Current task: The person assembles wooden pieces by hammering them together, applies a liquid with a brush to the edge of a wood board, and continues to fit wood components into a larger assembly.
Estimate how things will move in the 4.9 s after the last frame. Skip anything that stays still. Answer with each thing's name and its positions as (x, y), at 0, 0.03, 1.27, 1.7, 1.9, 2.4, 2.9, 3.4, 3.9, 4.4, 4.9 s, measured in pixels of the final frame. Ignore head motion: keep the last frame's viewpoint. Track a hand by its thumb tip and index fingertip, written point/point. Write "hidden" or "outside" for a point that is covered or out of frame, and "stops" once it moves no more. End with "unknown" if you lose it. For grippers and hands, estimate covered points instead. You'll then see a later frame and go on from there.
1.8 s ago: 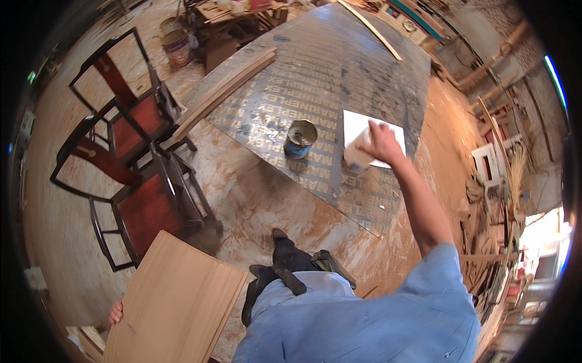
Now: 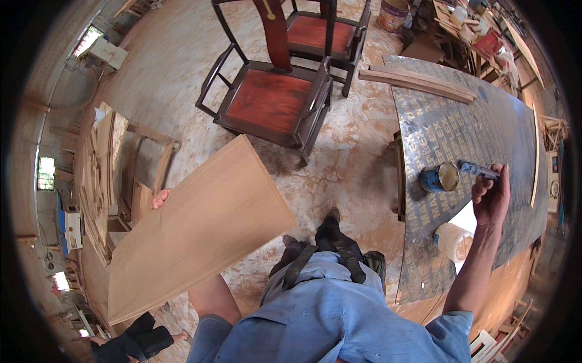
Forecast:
large light wooden panel: (195, 231) (195, 233) (186, 278) (187, 273) (186, 274) (170, 268) (163, 266) (152, 264) (155, 268) (157, 270) (165, 269)
dark-handled glue brush: (479, 171) (474, 172) (237, 229) (240, 218) (247, 227) (257, 230) (247, 229) (230, 216) (260, 205) (229, 219) (229, 215)
left hand: (150, 218)/(149, 214) (150, 220)/(149, 216) (143, 266)/(145, 267) (146, 265)/(150, 267) (146, 265)/(148, 268) (158, 250)/(161, 253) (154, 255)/(155, 255) (147, 263)/(148, 251) (145, 262)/(147, 250) (144, 252)/(146, 244) (155, 253)/(159, 259)
right hand: (504, 166)/(493, 168) (503, 164)/(490, 167) (237, 237)/(243, 229) (241, 216)/(245, 212) (248, 225)/(253, 222) (276, 214)/(266, 220) (265, 207)/(254, 215) (250, 200)/(238, 210) (282, 192)/(267, 198) (234, 214)/(232, 215) (235, 210)/(231, 210)

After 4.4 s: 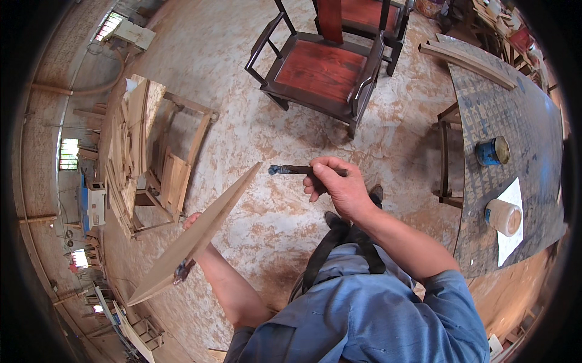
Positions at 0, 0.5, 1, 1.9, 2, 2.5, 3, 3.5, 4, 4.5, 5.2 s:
large light wooden panel: (193, 240) (202, 240) (207, 239) (230, 255) (230, 255) (145, 222) (256, 236) (274, 247) (269, 247) (279, 253) (280, 250)
dark-handled glue brush: (307, 170) (306, 167) (314, 159) (312, 156) (313, 158) (355, 108) (330, 164) (335, 190) (350, 173) (325, 177) (327, 180)
left hand: (179, 221)/(182, 211) (192, 222)/(196, 228) (199, 217)/(198, 221) (194, 220)/(189, 223) (194, 222)/(190, 224) (143, 249)/(148, 234) (194, 247)/(204, 257) (216, 251)/(226, 261) (224, 250)/(233, 259) (265, 264)/(278, 270) (271, 266)/(278, 278)
right hand: (316, 162)/(309, 166) (316, 159)/(306, 162) (332, 148)/(319, 155) (313, 145)/(312, 153) (315, 146)/(313, 154) (369, 99)/(360, 99) (338, 165)/(330, 155) (339, 198)/(334, 188) (350, 173)/(347, 170) (331, 173)/(325, 175) (334, 167)/(325, 177)

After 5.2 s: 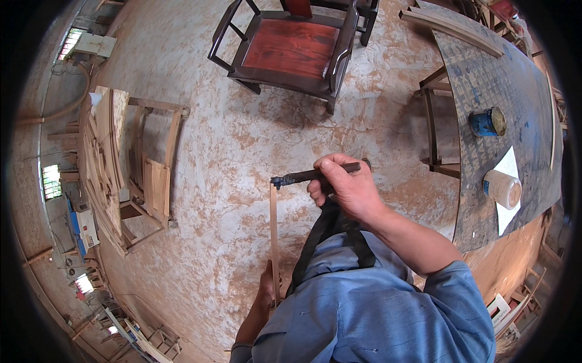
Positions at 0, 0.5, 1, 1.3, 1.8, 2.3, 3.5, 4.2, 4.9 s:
large light wooden panel: (275, 243) (275, 245) (277, 248) (255, 242) (246, 239) (247, 242) (277, 224) (281, 209) (230, 217)
dark-handled glue brush: (315, 174) (308, 203) (313, 186) (326, 131) (265, 148) (268, 152) (407, 173) (427, 162) (507, 87)
left hand: (268, 261)/(278, 273) (267, 263)/(277, 271) (256, 260)/(272, 270) (202, 258)/(210, 268) (203, 263)/(200, 280) (208, 265)/(203, 282) (232, 264)/(206, 261) (228, 248)/(208, 252) (225, 243)/(217, 265)
right hand: (321, 159)/(313, 171) (306, 223)/(308, 202) (316, 189)/(315, 178) (334, 123)/(325, 121) (267, 146)/(265, 139) (268, 157)/(269, 148) (426, 141)/(410, 162) (448, 137)/(437, 153) (527, 87)/(519, 100)

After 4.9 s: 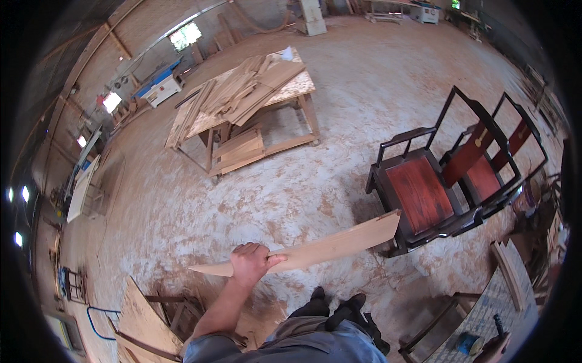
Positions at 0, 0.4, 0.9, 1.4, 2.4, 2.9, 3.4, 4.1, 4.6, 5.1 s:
large light wooden panel: (309, 251) (269, 225) (207, 210) (155, 196) (158, 160) (130, 187) (127, 181) (171, 117) (192, 102) (190, 98)
dark-handled glue brush: (499, 327) (488, 289) (401, 238) (355, 188) (279, 240) (215, 171) (178, 135) (175, 124) (158, 125) (158, 116)
left hand: (286, 258)/(261, 261) (247, 242)/(228, 248) (183, 236)/(176, 247) (131, 222)/(138, 234) (145, 172)/(156, 171) (114, 203)/(122, 200) (111, 194)/(118, 194) (161, 116)/(166, 119) (192, 96)/(195, 103) (190, 99)/(191, 102)
right hand: (511, 332)/(499, 338) (499, 296)/(494, 295) (412, 237)/(410, 236) (362, 181)/(359, 186) (284, 247)/(280, 247) (212, 172)/(220, 171) (175, 134)/(181, 133) (169, 126)/(175, 124) (151, 124)/(157, 126) (152, 113)/(156, 115)

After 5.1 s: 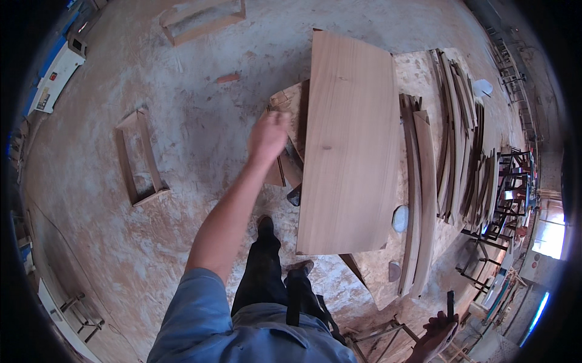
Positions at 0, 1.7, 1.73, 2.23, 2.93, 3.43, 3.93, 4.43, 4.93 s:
dark-handled glue brush: (450, 309) (403, 354) (406, 356) (447, 356) (461, 337) (489, 312) (498, 293) (501, 289) (500, 289)
smaller dark-grained wooden panel: (284, 168) (364, 329) (369, 332) (440, 337) (459, 289) (469, 263) (474, 258) stops
left hand: (283, 116)/(279, 122) (383, 360)/(387, 357) (389, 361)/(393, 358) (442, 308)/(453, 296) (470, 299)/(473, 294) (484, 278)/(486, 276) (493, 266)/(493, 264) (498, 264)/(498, 261) (497, 270)/(497, 268)
right hand: (456, 322)/(457, 311) (388, 361)/(399, 355) (391, 362)/(402, 357) (444, 355)/(443, 355) (463, 333)/(463, 333) (488, 317)/(489, 313) (498, 298)/(497, 294) (501, 292)/(501, 290) (500, 291)/(500, 289)

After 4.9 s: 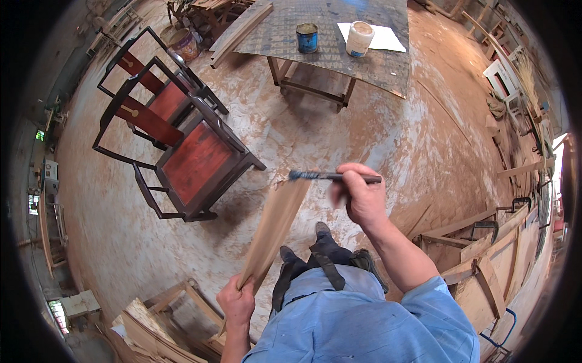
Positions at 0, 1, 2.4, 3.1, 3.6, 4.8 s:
dark-handled glue brush: (335, 177) (349, 193) (328, 148) (337, 141) (314, 138) (309, 144)
smaller dark-grained wooden panel: (270, 236) (261, 242) (281, 248) (273, 247) (221, 232) (153, 237)
left hand: (250, 279)/(245, 276) (238, 290)/(238, 278) (238, 300)/(237, 286) (234, 296)/(229, 286) (217, 289)/(210, 283) (138, 287)/(137, 275)
right hand: (344, 172)/(336, 169) (343, 188)/(344, 194) (320, 142)/(326, 150) (350, 125)/(342, 136) (338, 117)/(320, 131) (330, 123)/(315, 137)

